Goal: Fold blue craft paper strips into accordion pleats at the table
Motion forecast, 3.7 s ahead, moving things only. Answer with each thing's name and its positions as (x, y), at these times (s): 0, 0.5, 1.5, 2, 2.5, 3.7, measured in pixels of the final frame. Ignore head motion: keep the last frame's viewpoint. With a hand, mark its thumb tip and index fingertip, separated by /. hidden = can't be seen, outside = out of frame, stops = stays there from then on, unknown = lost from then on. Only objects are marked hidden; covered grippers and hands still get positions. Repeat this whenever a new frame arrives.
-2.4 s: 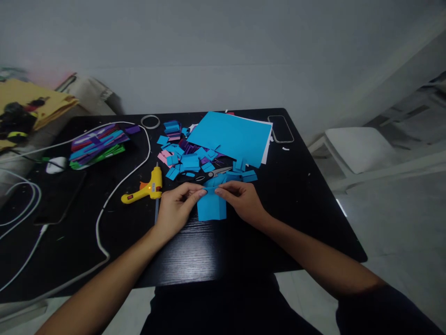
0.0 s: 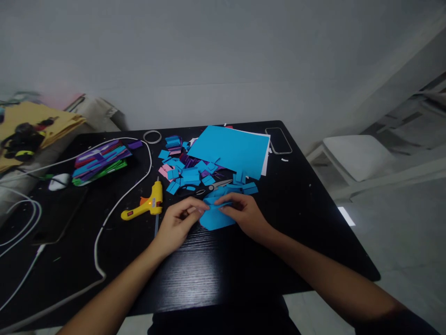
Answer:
left hand: (204, 208)/(208, 211) (207, 218)/(208, 217) (208, 211)/(205, 217) (211, 212)/(207, 217) (210, 213)/(207, 219) (207, 207)/(202, 217)
right hand: (218, 209)/(215, 206) (216, 209)/(219, 197) (216, 204)/(231, 212) (213, 214)/(216, 209) (214, 211)/(216, 212) (223, 197)/(226, 206)

